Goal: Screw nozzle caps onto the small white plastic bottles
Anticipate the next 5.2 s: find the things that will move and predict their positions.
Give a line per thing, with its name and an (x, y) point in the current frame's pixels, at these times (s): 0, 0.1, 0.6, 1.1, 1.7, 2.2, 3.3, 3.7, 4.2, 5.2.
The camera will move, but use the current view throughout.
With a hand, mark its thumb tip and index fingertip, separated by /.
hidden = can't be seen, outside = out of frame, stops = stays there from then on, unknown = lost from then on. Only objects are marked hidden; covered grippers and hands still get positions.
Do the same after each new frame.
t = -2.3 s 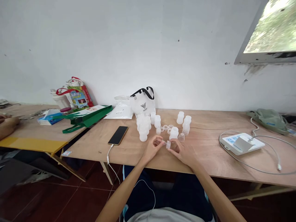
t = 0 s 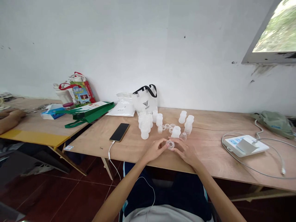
nozzle cap with white screw collar: (171, 145) (170, 146) (167, 145) (168, 146) (168, 147) (167, 146) (169, 142) (167, 142) (161, 131) (163, 141)
small white plastic bottle: (176, 133) (176, 133) (176, 133) (176, 133) (176, 133) (176, 133) (176, 133) (176, 133) (179, 136) (175, 148)
left hand: (170, 144)/(169, 144) (170, 144)/(168, 147) (167, 143)/(164, 147) (169, 144)/(165, 149) (169, 144)/(164, 150) (169, 143)/(163, 149) (170, 144)/(171, 143) (169, 146)/(167, 140) (164, 136)/(160, 128) (170, 141)/(162, 141)
right hand: (172, 148)/(169, 141) (172, 149)/(168, 142) (170, 149)/(166, 141) (170, 145)/(167, 144) (170, 146)/(166, 145) (170, 147)/(166, 140) (173, 143)/(172, 141) (178, 138)/(178, 128) (180, 137)/(184, 130) (171, 151)/(169, 148)

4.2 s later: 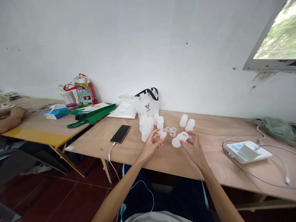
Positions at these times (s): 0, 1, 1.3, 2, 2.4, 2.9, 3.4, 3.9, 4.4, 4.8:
nozzle cap with white screw collar: (162, 134) (164, 144) (163, 148) (167, 150) (164, 145) (158, 145) (161, 141) (161, 143) (162, 142) (163, 140)
small white plastic bottle: (179, 140) (175, 151) (172, 151) (179, 155) (175, 146) (169, 146) (173, 145) (174, 146) (174, 145) (171, 147)
left hand: (165, 139)/(161, 131) (171, 145)/(162, 144) (169, 142)/(159, 149) (173, 159)/(169, 149) (170, 150)/(165, 143) (162, 141)/(157, 148) (163, 144)/(161, 135) (166, 147)/(165, 138) (165, 145)/(163, 139) (167, 144)/(162, 133)
right hand: (180, 141)/(185, 133) (172, 155)/(170, 152) (171, 157)/(168, 158) (175, 147)/(175, 147) (179, 141)/(176, 144) (171, 150)/(169, 147) (176, 144)/(173, 142) (177, 145)/(173, 142) (176, 146)/(173, 141) (171, 153)/(169, 142)

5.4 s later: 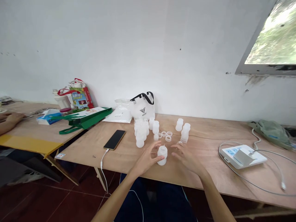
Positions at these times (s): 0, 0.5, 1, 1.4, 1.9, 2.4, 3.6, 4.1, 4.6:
nozzle cap with white screw collar: (163, 150) (162, 150) (163, 152) (164, 154) (168, 146) (156, 152) (125, 128) (132, 132) hidden
small white plastic bottle: (162, 157) (161, 158) (162, 159) (163, 161) (176, 151) (166, 156) (134, 139) (132, 137) (133, 136)
clear dome cover: (179, 145) (170, 149) (163, 151) (156, 152) (134, 137) (149, 150) (123, 126) (131, 130) (133, 130)
left hand: (164, 157)/(162, 142) (159, 161)/(163, 146) (158, 155)/(164, 148) (155, 152)/(159, 147) (141, 136)/(139, 136) (157, 146)/(152, 152) (130, 132)/(124, 127) (134, 137)/(130, 130) unknown
right hand: (174, 153)/(171, 149) (173, 153)/(170, 142) (168, 155)/(165, 149) (160, 167)/(158, 153) (171, 155)/(171, 148) (164, 159)/(162, 147) (162, 164)/(157, 155) (166, 157)/(163, 156) (165, 156)/(163, 155)

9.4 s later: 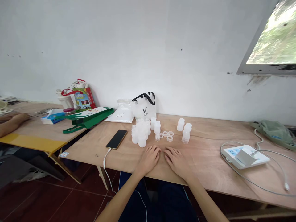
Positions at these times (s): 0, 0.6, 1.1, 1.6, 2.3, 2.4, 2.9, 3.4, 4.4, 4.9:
white screw ring: (170, 138) (170, 138) (170, 138) (170, 138) (170, 138) (169, 139) (161, 155) (161, 153) (164, 156) (167, 155)
white screw ring: (171, 134) (171, 134) (171, 134) (171, 134) (171, 134) (170, 134) (158, 146) (159, 146) (162, 149) (166, 148)
small white plastic bottle: (188, 129) (188, 129) (188, 129) (188, 129) (188, 129) (188, 129) (188, 129) (187, 124) (175, 152) (176, 152)
small white plastic bottle: (181, 125) (181, 125) (181, 125) (181, 125) (181, 125) (181, 125) (181, 125) (181, 125) (174, 145) (174, 143)
left hand: (158, 154)/(162, 153) (158, 154)/(162, 153) (158, 154)/(162, 153) (158, 154)/(161, 153) (158, 154)/(161, 154) (158, 154)/(161, 154) (159, 153)/(162, 154) (164, 159)/(162, 157) (166, 162)/(164, 161) (169, 160)/(170, 160)
right hand: (167, 156)/(163, 152) (166, 156)/(163, 152) (166, 156)/(163, 152) (167, 156)/(163, 152) (173, 144)/(169, 136) (173, 143)/(168, 137) (168, 153)/(162, 150) (188, 122)/(185, 120) (186, 150)/(179, 151) (184, 149)/(179, 150)

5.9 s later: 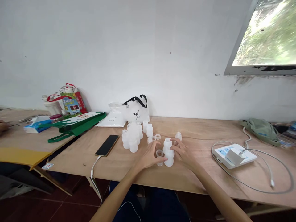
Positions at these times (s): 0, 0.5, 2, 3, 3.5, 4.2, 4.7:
clear dome cover: (179, 136) (178, 137) (183, 151) stops
clear dome cover: (179, 134) (179, 135) (184, 149) (187, 159) (187, 160) (184, 158) (184, 159)
clear silicone nozzle: (150, 141) (150, 141) (151, 139) (151, 140) (150, 149) (149, 150) (146, 148)
left hand: (167, 160)/(161, 147) (151, 147)/(150, 140) (151, 143)/(151, 137) (150, 141)/(152, 136) (149, 151)/(151, 146) (150, 150)/(152, 148) (148, 150)/(150, 145)
right hand: (175, 149)/(171, 152) (180, 139)/(179, 134) (182, 154)/(182, 147) (186, 165)/(187, 159) (186, 165)/(187, 157) (184, 163)/(185, 155) (187, 161)/(188, 153)

